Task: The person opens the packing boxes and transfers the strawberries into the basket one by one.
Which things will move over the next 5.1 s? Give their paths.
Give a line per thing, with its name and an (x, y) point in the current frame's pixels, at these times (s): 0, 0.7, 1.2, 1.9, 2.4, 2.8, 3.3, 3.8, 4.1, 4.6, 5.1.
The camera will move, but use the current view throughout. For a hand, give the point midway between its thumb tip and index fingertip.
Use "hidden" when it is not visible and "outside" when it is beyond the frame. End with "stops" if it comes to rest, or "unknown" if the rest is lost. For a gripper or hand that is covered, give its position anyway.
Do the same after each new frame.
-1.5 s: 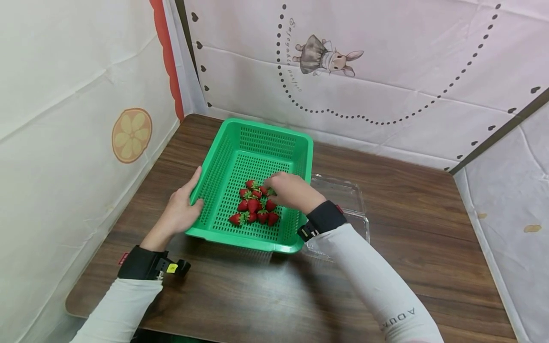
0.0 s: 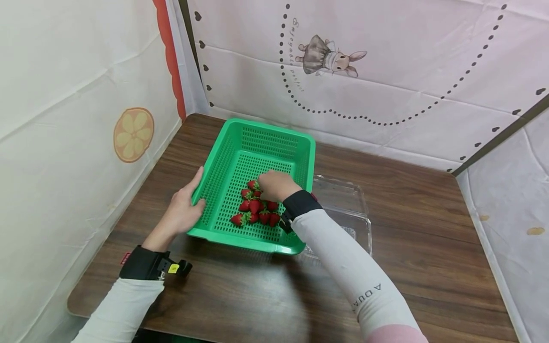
red strawberry: hidden hidden hidden (354, 253) (354, 253) (354, 253) (353, 250) (352, 250) (352, 250) (349, 242) (345, 224)
right hand: (255, 194) (257, 190) (277, 192) (324, 216) (338, 231) (342, 241) (340, 251) (343, 252) (341, 252) (335, 242) (331, 225)

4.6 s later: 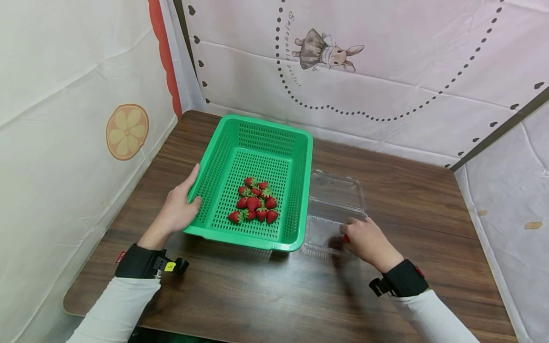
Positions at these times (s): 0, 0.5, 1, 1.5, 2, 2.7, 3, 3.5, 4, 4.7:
red strawberry: (347, 239) (342, 221) (344, 201) (340, 195) (316, 196) (286, 193) (280, 196) (272, 195) (265, 194) (263, 201)
right hand: (332, 239) (329, 222) (327, 207) (318, 200) (301, 200) (271, 195) (265, 201) (257, 202) (257, 202) (252, 204)

